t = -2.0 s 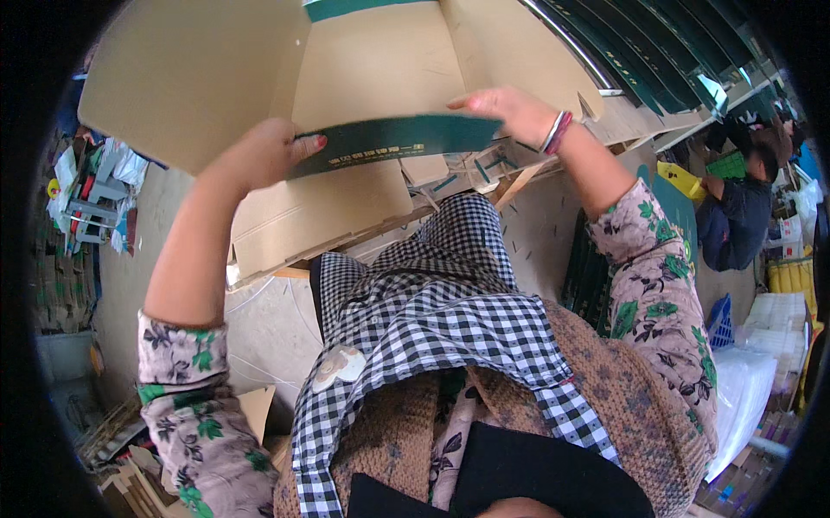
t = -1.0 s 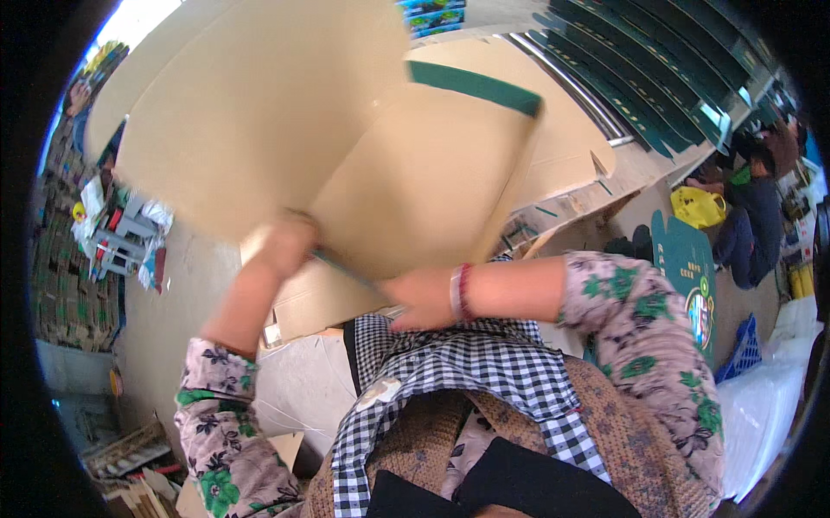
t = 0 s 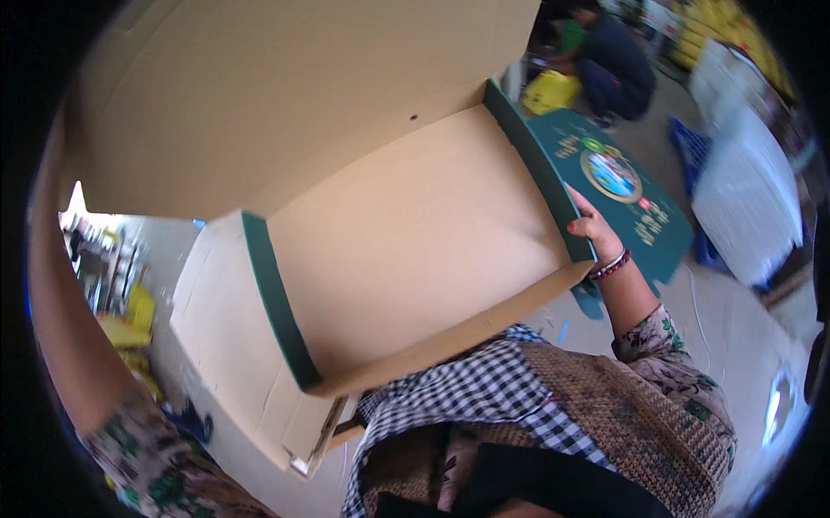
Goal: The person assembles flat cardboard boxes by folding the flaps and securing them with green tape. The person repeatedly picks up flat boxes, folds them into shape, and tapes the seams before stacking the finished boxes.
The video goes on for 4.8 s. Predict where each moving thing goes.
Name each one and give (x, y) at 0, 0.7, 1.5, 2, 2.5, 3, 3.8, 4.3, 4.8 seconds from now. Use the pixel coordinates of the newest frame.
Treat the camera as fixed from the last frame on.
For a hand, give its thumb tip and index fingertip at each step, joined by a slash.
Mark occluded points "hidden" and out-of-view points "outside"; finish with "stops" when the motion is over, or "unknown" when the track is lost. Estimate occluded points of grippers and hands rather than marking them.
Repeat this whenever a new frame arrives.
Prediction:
green printed cardboard box: (389, 194) (605, 188) (597, 193) (554, 175) (558, 197) (609, 177) stops
green printed cardboard box: (233, 337) (233, 337) (233, 337) (233, 337) (233, 337) (233, 337) (233, 337) (216, 363) (175, 404)
right hand: (568, 222)/(554, 182) (674, 251)/(667, 245) (685, 306)/(678, 305) (544, 337)/(556, 316) (556, 307)/(575, 282) (558, 307)/(574, 278) (378, 186)/(385, 159) (370, 163)/(376, 153) (356, 79)/(338, 90)

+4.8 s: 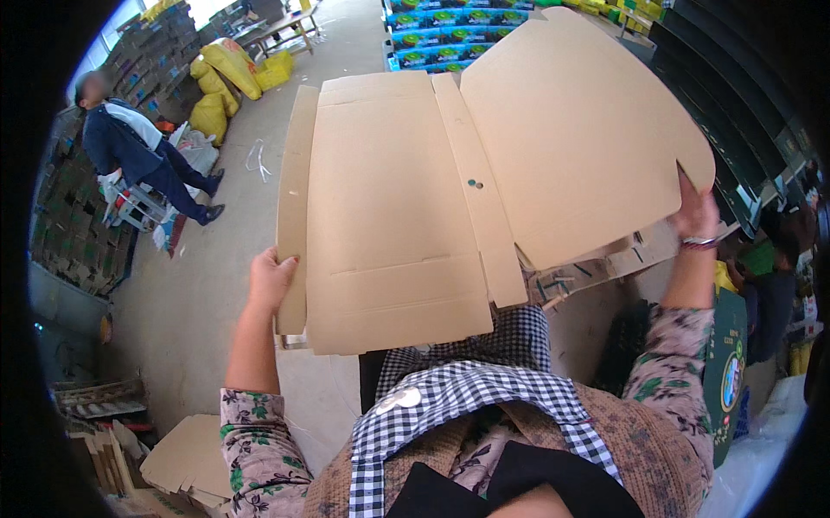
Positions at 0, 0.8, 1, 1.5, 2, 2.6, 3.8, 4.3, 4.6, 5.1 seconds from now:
green printed cardboard box: (467, 194) (440, 199) (445, 206) (451, 223) (464, 189) (464, 197) (402, 232) (431, 211) (439, 210) (439, 200)
left hand: (295, 253)/(295, 253) (346, 269)/(349, 250) (367, 263)/(363, 247) (383, 329)/(365, 279) (351, 245)/(348, 248) (396, 282)/(400, 267) (328, 261)/(344, 234) (396, 239)/(393, 237) (433, 304)/(421, 257) (418, 259)/(403, 258)
right hand: (695, 173)/(674, 152) (517, 207)/(513, 193) (521, 198)/(510, 200) (529, 220)/(519, 223) (546, 218)/(537, 217) (501, 252)/(490, 240) (547, 220)/(525, 214) (534, 237)/(544, 230) (530, 243)/(539, 237) (523, 245)/(523, 239)

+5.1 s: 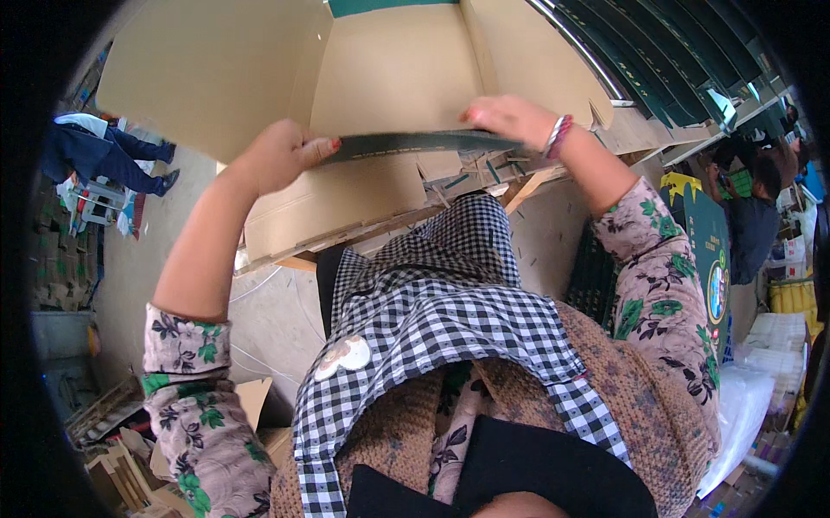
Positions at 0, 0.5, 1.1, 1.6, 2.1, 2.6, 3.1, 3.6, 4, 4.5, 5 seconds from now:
green printed cardboard box: (357, 84) (343, 91) (353, 93) (471, 89) (650, 173) (708, 294) (722, 278) stops
green printed cardboard box: (532, 65) (532, 65) (532, 65) (532, 65) (532, 65) (532, 65) (532, 65) (532, 65) (289, 64) (215, 62) (196, 79)
left hand: (331, 153)/(314, 159) (371, 174)/(359, 135) (254, 147)/(241, 131) (273, 118)/(263, 96) unknown
right hand: (470, 121)/(469, 121) (459, 108)/(457, 74) (364, 233)/(351, 191) (589, 182)/(589, 151) (691, 314)/(687, 294) (694, 388)/(693, 377) (688, 457)/(691, 453) (536, 81)/(565, 78) (572, 60)/(582, 59) (436, 71)/(424, 65) (406, 58)/(400, 68)

